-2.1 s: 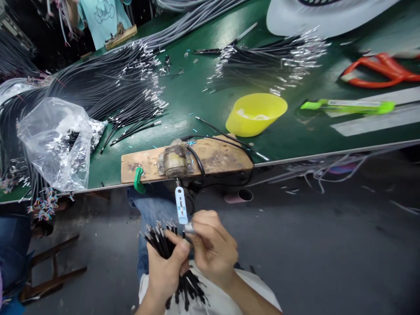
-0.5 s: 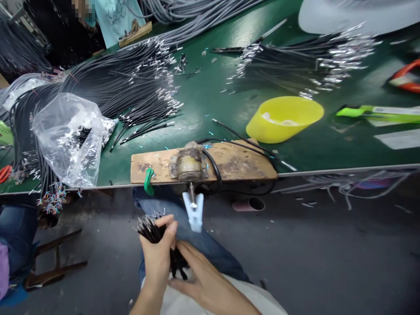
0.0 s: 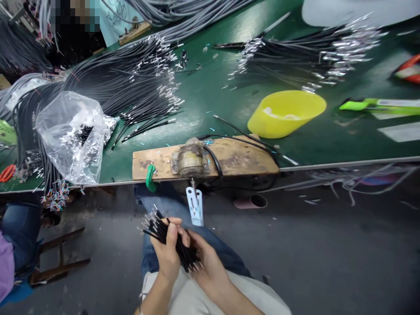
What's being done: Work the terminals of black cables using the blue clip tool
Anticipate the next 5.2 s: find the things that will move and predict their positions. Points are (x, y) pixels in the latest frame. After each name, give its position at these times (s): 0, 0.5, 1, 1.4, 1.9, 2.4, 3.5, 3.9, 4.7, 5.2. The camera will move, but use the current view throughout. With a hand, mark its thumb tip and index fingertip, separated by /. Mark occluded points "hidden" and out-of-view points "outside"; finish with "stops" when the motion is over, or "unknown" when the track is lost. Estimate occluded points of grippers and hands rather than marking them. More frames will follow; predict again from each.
bundle of short black cables: (172, 241) (172, 256) (178, 255) (178, 256) (176, 256) (169, 247) (160, 233) (138, 229) (179, 260) (179, 264)
single short black cable: hidden hidden hidden hidden hidden hidden (176, 260) (193, 241) hidden hidden
left hand: (173, 221)/(180, 226) (190, 238)/(186, 239) (190, 234)/(193, 245) (198, 241)/(191, 249) (188, 234)/(187, 242) (191, 238)/(184, 236) (160, 204)/(157, 203) (138, 205)/(137, 201) (186, 238)/(192, 252) (187, 237)/(186, 243)
right hand: (185, 228)/(178, 235) (183, 224)/(188, 236) (199, 217)/(190, 226) (195, 222)/(191, 228) (200, 231)/(197, 227) (201, 189)/(199, 202) (186, 252)/(178, 270) (200, 270)/(216, 298) (179, 229)/(182, 245) (199, 223)/(190, 236)

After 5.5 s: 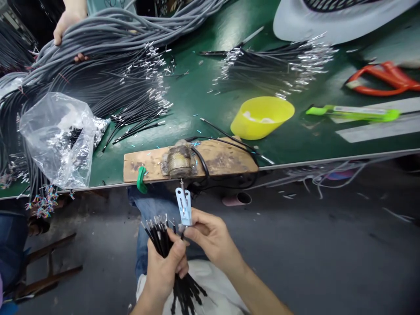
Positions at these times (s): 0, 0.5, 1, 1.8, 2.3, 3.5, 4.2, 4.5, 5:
bundle of short black cables: (172, 264) (168, 262) (164, 256) (165, 254) (169, 260) (167, 261) (174, 268) (175, 263) (166, 250)
left hand: (179, 237)/(175, 243) (183, 237)/(182, 250) (182, 240)/(178, 241) (182, 234)/(183, 236) (180, 238)/(178, 241) (187, 246)/(184, 247) (181, 239)/(183, 248) (187, 240)/(181, 252) (189, 240)/(187, 245)
right hand: (182, 225)/(183, 235) (185, 227)/(183, 235) (187, 188)/(188, 207) (193, 210)/(194, 220) (188, 221)/(187, 236) (188, 210)/(203, 230) (190, 230)/(180, 226) (183, 224)/(186, 236) (190, 228)/(183, 236)

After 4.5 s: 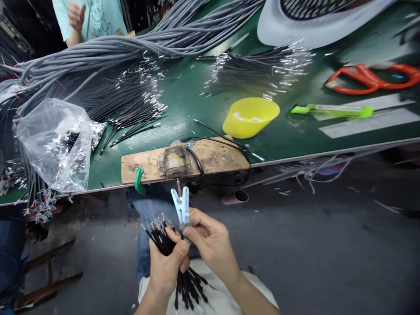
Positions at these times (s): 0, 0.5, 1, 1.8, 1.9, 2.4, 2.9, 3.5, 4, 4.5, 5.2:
bundle of short black cables: (175, 262) (165, 250) (161, 242) (166, 257) (164, 256) (152, 243) (156, 242) (164, 244) (167, 258) stops
left hand: (186, 238)/(180, 252) (188, 239)/(186, 244) (179, 229)/(180, 232) (174, 237)/(180, 247) (177, 238)/(181, 246) (177, 235)/(177, 239) (184, 235)/(182, 238) (158, 220)/(167, 224) (175, 234)/(179, 254) (176, 232)/(176, 238) (177, 237)/(175, 245)
right hand: (181, 223)/(184, 235) (187, 225)/(182, 234) (176, 187)/(169, 196) (184, 238)/(177, 237) (184, 233)/(182, 240) (176, 190)/(179, 205) (195, 191)/(172, 205) (179, 239)/(169, 243) (172, 232)/(170, 235) (178, 222)/(175, 237) (185, 227)/(180, 235)

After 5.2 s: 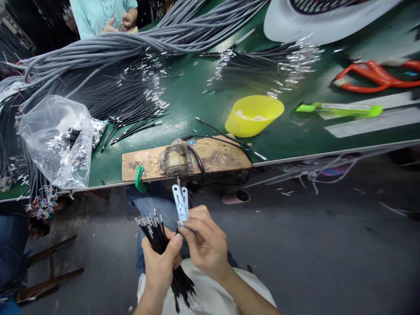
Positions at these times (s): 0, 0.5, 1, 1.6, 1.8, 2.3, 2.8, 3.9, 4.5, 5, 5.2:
bundle of short black cables: (166, 258) (164, 248) (160, 240) (165, 255) (169, 260) (164, 261) (169, 263) (163, 246) (154, 247) (165, 256) (166, 258)
left hand: (177, 234)/(174, 242) (185, 236)/(182, 243) (178, 225)/(171, 227) (181, 234)/(183, 231) (187, 242)/(183, 251) (175, 235)/(164, 234) (176, 237)/(177, 245) (185, 240)/(180, 238) (173, 236)/(165, 238) (174, 233)/(171, 239) (171, 232)/(171, 240)
right hand: (185, 225)/(180, 232) (179, 219)/(182, 224) (183, 185)/(169, 200) (192, 220)/(196, 229) (180, 227)/(181, 239) (180, 222)/(185, 236) (189, 221)/(179, 225) (183, 226)/(183, 233) (188, 216)/(173, 215) (179, 224)/(183, 221) (182, 227)/(182, 223)

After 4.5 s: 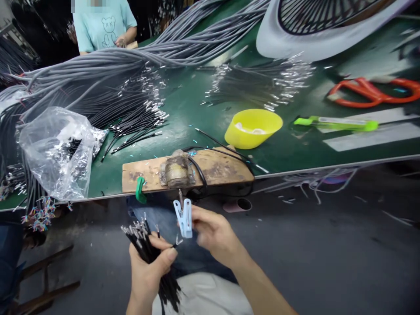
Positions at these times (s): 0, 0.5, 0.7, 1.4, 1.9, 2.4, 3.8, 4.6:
bundle of short black cables: (156, 264) (168, 274) (168, 277) (158, 256) (162, 262) (170, 279) (166, 274) (168, 270)
left hand: (176, 253)/(167, 253) (176, 248)/(173, 255) (173, 248)/(173, 256) (181, 252)/(168, 248) (186, 252)/(180, 250) (187, 252)/(182, 257) (174, 243)/(174, 251) (176, 241)/(177, 251)
right hand: (193, 235)/(176, 231) (181, 239)/(186, 237) (185, 243)/(185, 240) (183, 196)/(171, 212) (200, 205)/(186, 212) (178, 236)/(183, 252) (189, 243)/(186, 236) (189, 237)/(186, 240)

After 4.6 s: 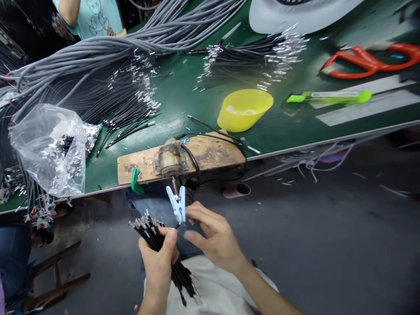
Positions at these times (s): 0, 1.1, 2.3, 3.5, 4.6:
bundle of short black cables: (165, 255) (157, 241) (167, 262) (156, 249) (171, 261)
left hand: (172, 227)/(174, 238) (177, 229)/(172, 232) (171, 227)/(176, 243) (177, 236)/(168, 236) (181, 232)/(182, 238)
right hand: (184, 223)/(181, 226) (187, 186)/(171, 203) (176, 224)/(173, 226) (175, 186)/(172, 203) (180, 222)/(179, 234)

